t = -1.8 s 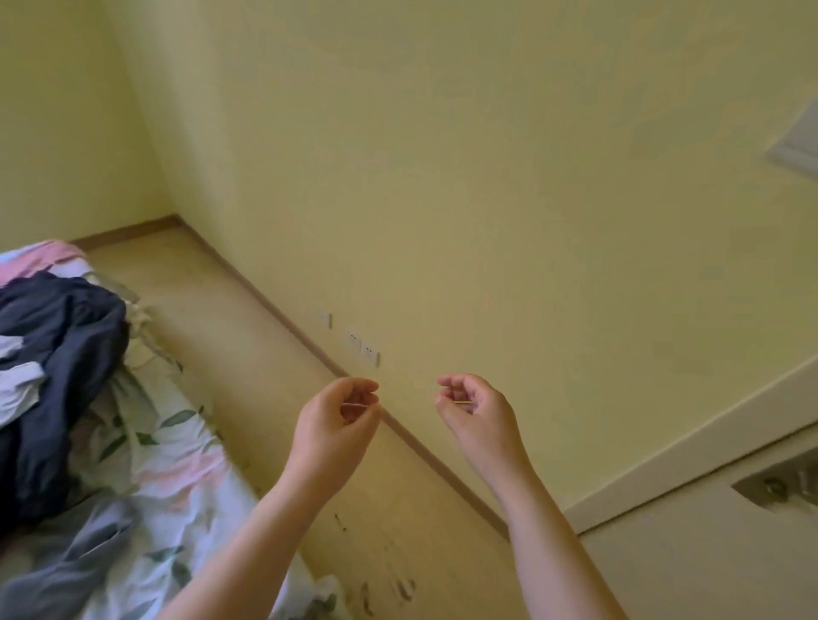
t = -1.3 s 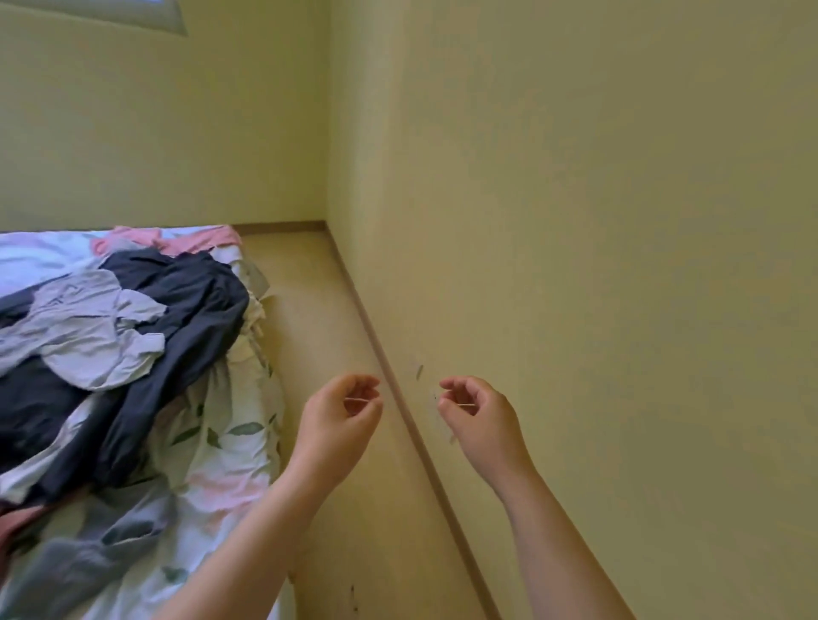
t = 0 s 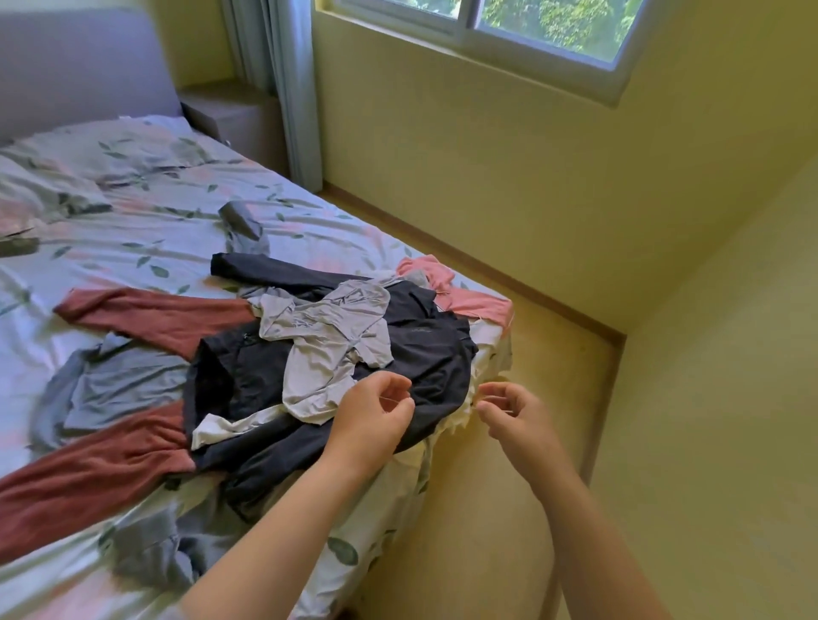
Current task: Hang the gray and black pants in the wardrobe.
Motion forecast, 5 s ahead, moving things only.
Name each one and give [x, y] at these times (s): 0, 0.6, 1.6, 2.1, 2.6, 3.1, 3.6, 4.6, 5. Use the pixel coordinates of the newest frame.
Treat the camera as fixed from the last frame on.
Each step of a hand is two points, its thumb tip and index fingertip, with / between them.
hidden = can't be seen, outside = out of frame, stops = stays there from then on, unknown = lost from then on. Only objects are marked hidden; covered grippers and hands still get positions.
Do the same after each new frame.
light gray garment on white hanger: [326, 339] [326, 339] [326, 339] [326, 339] [326, 339] [332, 338] [343, 323] [385, 283] [392, 291]
left hand: [410, 396]/[413, 384] [484, 321]/[486, 312] [372, 293]/[373, 290] [326, 305]/[329, 308] [308, 321]/[309, 327] [306, 335]/[298, 338] [322, 309]/[324, 316] [418, 274]/[425, 275] [431, 289]/[434, 298]
right hand: [478, 404]/[477, 389] [530, 311]/[524, 303] [415, 270]/[408, 268] [379, 277]/[371, 278] [353, 295]/[346, 296] [344, 305]/[337, 307] [352, 295]/[345, 294] [479, 287]/[475, 283] [477, 328]/[476, 330]

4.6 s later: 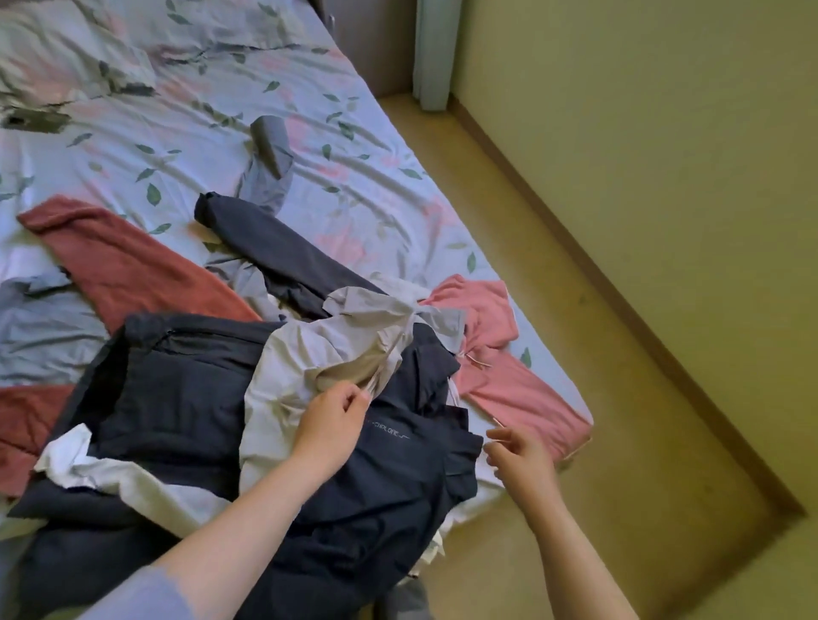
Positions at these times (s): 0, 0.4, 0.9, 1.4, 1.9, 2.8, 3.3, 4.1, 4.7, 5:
light gray garment on white hanger: [307, 377] [335, 378] [341, 380] [338, 369] [287, 403] hidden hidden hidden hidden hidden
black jacket on peach hanger: [230, 428] [230, 428] [235, 418] [242, 417] [320, 473] outside outside outside outside outside
left hand: [364, 391]/[363, 409] [399, 407]/[394, 430] [402, 407]/[399, 427] [396, 389]/[396, 408] [267, 373]/[273, 408] unknown
right hand: [489, 450]/[482, 440] [477, 480]/[472, 484] [475, 417]/[475, 416] [453, 408]/[445, 413] [390, 340]/[373, 329] unknown

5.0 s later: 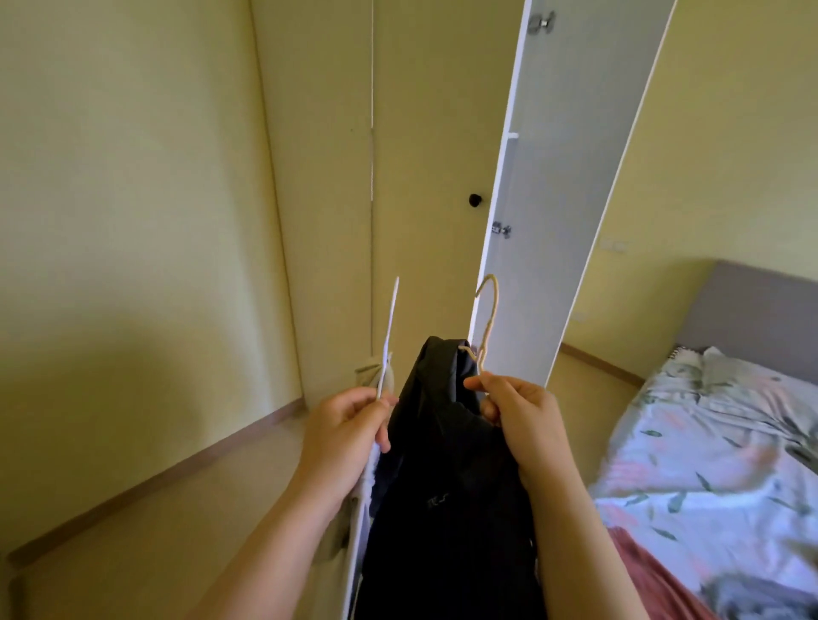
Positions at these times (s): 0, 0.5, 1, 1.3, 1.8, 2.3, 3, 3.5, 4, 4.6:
light gray garment on white hanger: [354, 537] [392, 419] [449, 388] [504, 363] [544, 329] [555, 301] [514, 269] [470, 247] [437, 239] [419, 229]
black jacket on peach hanger: [447, 511] [475, 436] [523, 418] [569, 392] [603, 347] [609, 309] [555, 269] [499, 244] [457, 229] [445, 222]
left hand: [384, 395]/[403, 402] [432, 334]/[444, 333] [502, 317]/[511, 324] [543, 298]/[553, 306] [573, 269]/[581, 275] [572, 252]/[580, 255] [512, 230]/[522, 230] [464, 212]/[470, 217] [423, 205]/[430, 204] [395, 188]/[402, 187]
right hand: [485, 375]/[463, 389] [507, 332]/[487, 332] [570, 330]/[550, 327] [611, 310]/[594, 308] [633, 279]/[619, 277] [628, 254]/[619, 252] [556, 225]/[550, 226] [497, 205]/[494, 205] [448, 193]/[449, 198] [430, 190]/[430, 196]

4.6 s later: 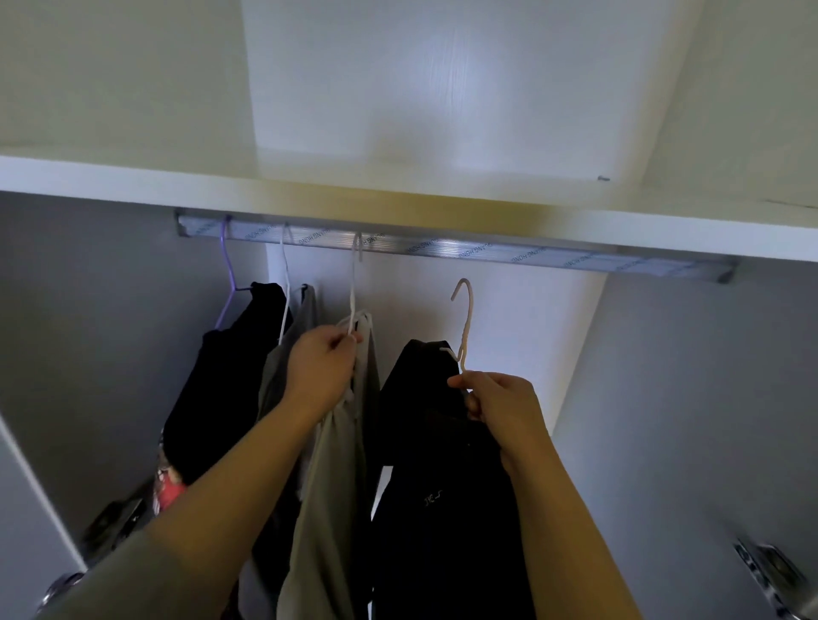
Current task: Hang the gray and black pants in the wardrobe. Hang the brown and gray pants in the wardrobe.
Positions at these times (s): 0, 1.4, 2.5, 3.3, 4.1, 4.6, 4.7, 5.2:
light gray garment on white hanger: [332, 492] [329, 459] [342, 470] [331, 521] [331, 521] hidden hidden hidden
black jacket on peach hanger: [447, 511] [433, 442] [443, 439] [414, 588] [414, 588] hidden hidden hidden
left hand: [346, 337]/[365, 339] [353, 319]/[360, 338] [360, 341]/[361, 333] [227, 538]/[226, 499] outside unknown
right hand: [460, 375]/[452, 393] [447, 310]/[438, 328] [442, 319]/[439, 324] [309, 503]/[297, 475] outside unknown

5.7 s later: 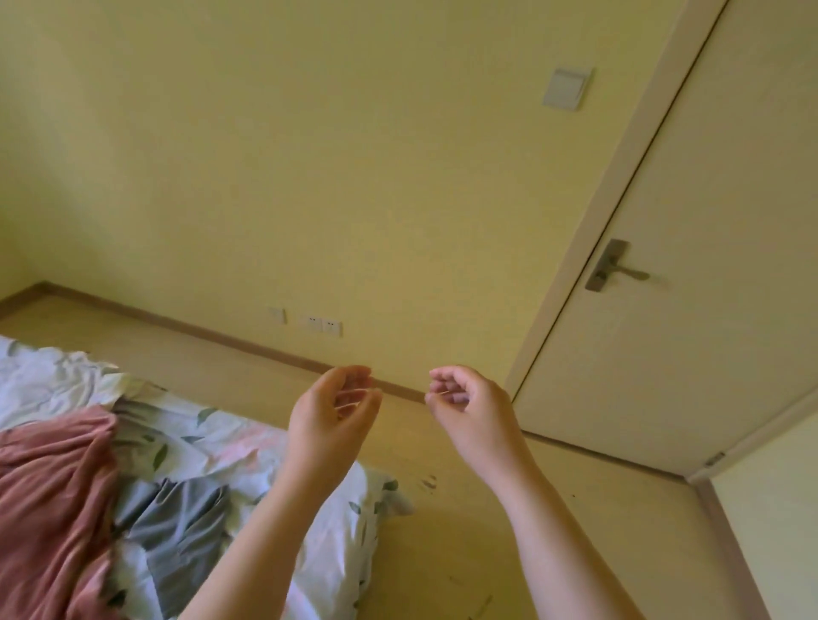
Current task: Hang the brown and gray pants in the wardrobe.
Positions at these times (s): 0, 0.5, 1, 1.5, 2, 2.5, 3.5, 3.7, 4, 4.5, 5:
left hand: [375, 391]/[371, 374] [414, 304]/[412, 292] [434, 254]/[430, 247] [349, 223]/[344, 216] [281, 209]/[274, 204] [198, 225]/[191, 215] [29, 254]/[17, 250] [16, 278]/[3, 279] [22, 314]/[11, 319] [18, 361]/[11, 374] [34, 395]/[29, 421]
right hand: [428, 394]/[426, 375] [455, 302]/[455, 298] [465, 253]/[463, 247] [373, 216]/[368, 213] [293, 193]/[287, 190] [204, 206]/[196, 207] [12, 216]/[1, 222] outside outside outside outside

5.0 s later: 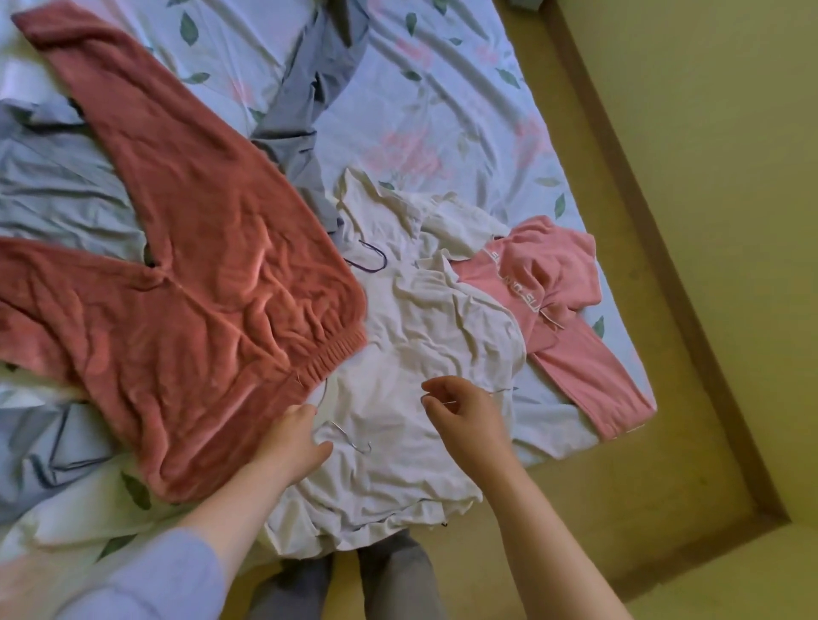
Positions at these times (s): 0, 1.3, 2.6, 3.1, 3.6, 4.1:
reddish-brown fleece pants on hanger: [204, 288] [134, 269] outside outside hidden hidden
gray collared shirt on dark purple hanger: [70, 192] [70, 192] [254, 315] [289, 330] [24, 352] outside
left hand: [330, 438]/[312, 409] [162, 320]/[143, 351] outside unknown
right hand: [431, 395]/[421, 384] [314, 314]/[321, 326] [217, 42]/[266, 155] unknown

